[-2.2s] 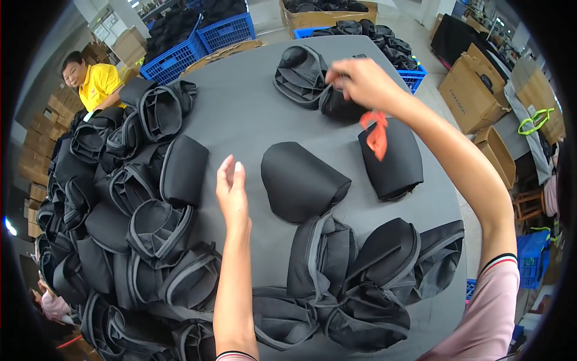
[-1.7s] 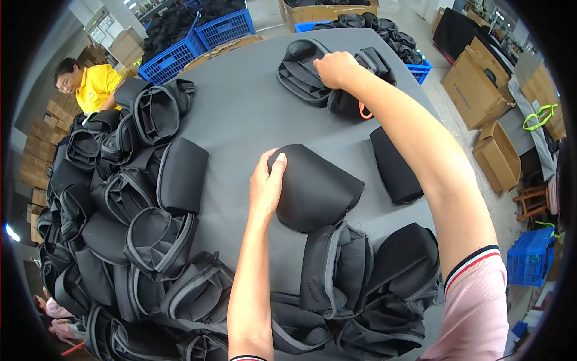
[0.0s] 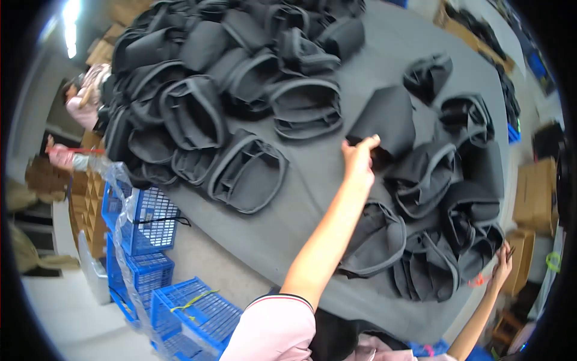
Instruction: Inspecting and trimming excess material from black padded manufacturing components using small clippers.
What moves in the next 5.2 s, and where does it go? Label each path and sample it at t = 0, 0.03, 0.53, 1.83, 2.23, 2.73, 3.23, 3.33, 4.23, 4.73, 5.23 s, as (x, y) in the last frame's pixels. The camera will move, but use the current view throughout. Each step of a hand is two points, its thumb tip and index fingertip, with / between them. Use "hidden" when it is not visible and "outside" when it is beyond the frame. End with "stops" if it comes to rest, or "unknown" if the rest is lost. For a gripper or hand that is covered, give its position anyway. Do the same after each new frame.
small clippers with orange cord: (508, 255) (507, 253) (502, 276) (339, 303) (349, 313) (347, 322) (344, 318) (342, 317) (342, 318) (333, 328) (333, 327)
black padded zipper pouch: (384, 125) (380, 126) (318, 287) (297, 321) (295, 301) (295, 300) (295, 298) stops
left hand: (374, 139)/(354, 136) (372, 137)/(356, 134) (348, 210)/(298, 187) (320, 327)/(318, 321) (328, 312)/(316, 307) (327, 309)/(318, 309) (326, 309)/(318, 309) (326, 308)/(318, 309) (329, 309)/(319, 309) (333, 306)/(311, 312) (333, 307)/(311, 310)
right hand: (503, 251)/(504, 244) (503, 247)/(503, 241) (501, 271)/(503, 261) (338, 304)/(338, 300) (338, 316)/(337, 312) (342, 326)/(348, 315) (342, 323)/(345, 313) (342, 323)/(346, 314) (345, 323)/(348, 318) (334, 331)/(337, 326) (335, 332)/(337, 328)

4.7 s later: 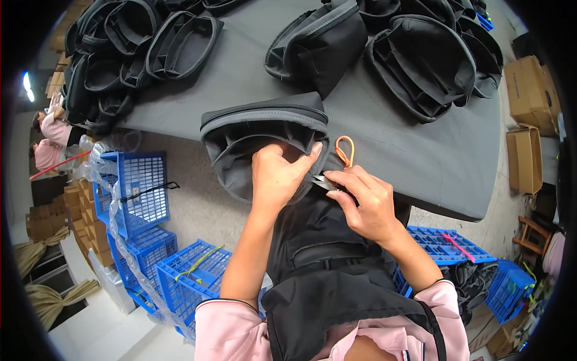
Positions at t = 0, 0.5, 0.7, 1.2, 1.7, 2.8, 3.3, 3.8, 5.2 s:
small clippers with orange cord: (328, 184) (327, 182) (337, 176) (324, 150) (361, 171) (345, 157) (347, 154) (344, 152) (320, 84)
black padded zipper pouch: (263, 146) (264, 146) (265, 141) (266, 135) (271, 130) (288, 125) (281, 126) (283, 128) (262, 143)
left hand: (317, 148)/(289, 169) (317, 148)/(288, 167) (314, 153)/(297, 159) (298, 169)/(293, 159) (320, 169)/(322, 159) (338, 163)/(332, 170) (312, 161)/(322, 153) (312, 162)/(323, 158) (300, 115)/(289, 122)
right hand: (332, 193)/(332, 176) (335, 193)/(333, 177) (330, 185)/(328, 165) (318, 158)/(321, 149) (347, 169)/(354, 150) (347, 168)/(348, 154) (340, 159)/(345, 141) (338, 158)/(347, 140) (307, 92)/(304, 106)

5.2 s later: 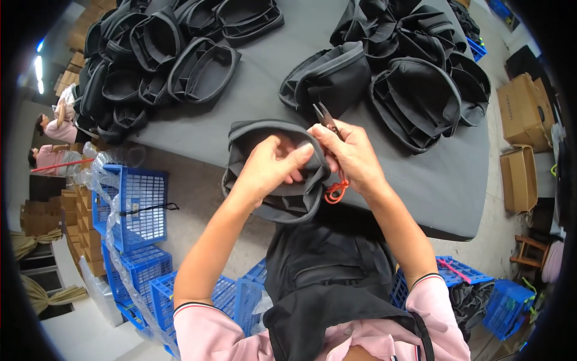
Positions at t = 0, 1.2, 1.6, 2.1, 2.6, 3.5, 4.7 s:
small clippers with orange cord: (327, 121) (343, 168) (345, 163) (352, 167) (361, 164) (347, 170) (379, 157)
black padded zipper pouch: (275, 170) (279, 166) (283, 158) (284, 159) (289, 158) stops
left hand: (310, 147)/(298, 153) (319, 146)/(301, 158) (328, 180)/(305, 163) (322, 157)/(314, 154) (326, 155)/(319, 150) (332, 157)/(317, 155) (341, 170)/(329, 153)
right hand: (316, 128)/(312, 140) (343, 174)/(348, 162) (329, 166)/(335, 159) (337, 169)/(339, 166) (345, 168)/(346, 162) (354, 177)/(363, 172) (360, 155)/(373, 141)

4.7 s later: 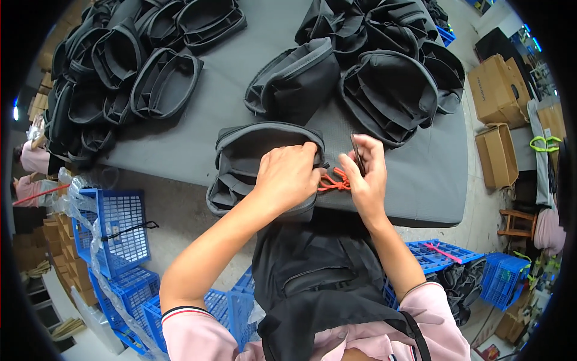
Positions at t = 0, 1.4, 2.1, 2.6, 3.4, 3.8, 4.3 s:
small clippers with orange cord: (358, 157) (326, 195) (312, 187) (336, 196) (381, 140) (349, 166) (303, 170)
black padded zipper pouch: (265, 170) (261, 186) (262, 182) (213, 196) hidden hidden hidden
black padded zipper pouch: (292, 81) (292, 81) (292, 81) (292, 81) (304, 82) (278, 144) (234, 154)
left hand: (319, 174)/(305, 157) (283, 163)/(289, 154) (281, 158)/(289, 147) (191, 161)/(200, 151) (320, 94)/(300, 77) (262, 195)/(276, 181) (283, 163)/(265, 166)
right hand: (339, 157)/(351, 141) (322, 201)/(325, 183) (310, 195)/(314, 180) (320, 206)/(326, 187) (361, 134)/(354, 131) (336, 153)/(337, 150) (283, 180)/(293, 174)

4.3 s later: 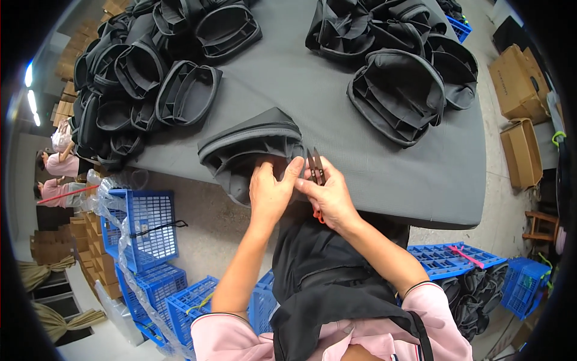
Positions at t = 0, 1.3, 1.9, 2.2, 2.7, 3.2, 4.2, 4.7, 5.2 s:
small clippers with orange cord: (316, 169) (328, 169) (329, 172) (331, 172) (343, 187) (323, 193) (322, 200) (313, 173) (325, 165)
black padded zipper pouch: (252, 155) (262, 162) (263, 161) (261, 162) (261, 162) (265, 162) (268, 154) (264, 152) (273, 157)
left hand: (298, 163)/(283, 166) (301, 171)/(294, 164) (301, 170)/(291, 169) (298, 171)/(290, 170) (299, 170)/(291, 172) (303, 165)/(289, 175) (305, 160)/(293, 165) (286, 191)/(275, 164) (310, 201)/(306, 193)
right hand: (297, 178)/(307, 173) (331, 175)/(332, 163) (334, 178)/(335, 167) (324, 183)/(323, 169) (330, 199)/(334, 188) (321, 199)/(322, 187) (319, 204)/(320, 190) (309, 171)/(307, 165) (327, 182)/(327, 172)

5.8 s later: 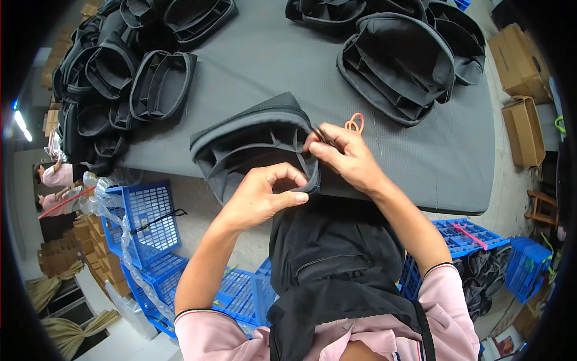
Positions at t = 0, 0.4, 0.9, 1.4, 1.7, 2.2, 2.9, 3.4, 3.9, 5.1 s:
small clippers with orange cord: (325, 138) (333, 124) (361, 162) (358, 183) (362, 182) (359, 186) (340, 183) (375, 191) (335, 105) (340, 160)
black padded zipper pouch: (255, 151) (255, 156) (266, 161) (269, 160) (274, 150) (275, 158) (270, 183) (246, 175) (263, 153) (273, 167)
left hand: (304, 196)/(303, 186) (310, 180)/(307, 165) (327, 200)/(317, 183) (328, 193)/(316, 168) (321, 192)/(324, 170) (317, 211)/(321, 188) (318, 211)/(323, 189) (254, 138)/(275, 132) (306, 136)/(300, 139) (321, 141)/(311, 146)
right hand: (308, 149)/(307, 148) (322, 133)/(327, 120) (353, 170)/(357, 154) (353, 192)/(357, 174) (354, 191)/(360, 171) (351, 191)/(356, 174) (340, 195)/(334, 174) (342, 205)/(352, 173) (313, 120)/(316, 108) (342, 169)/(347, 153)

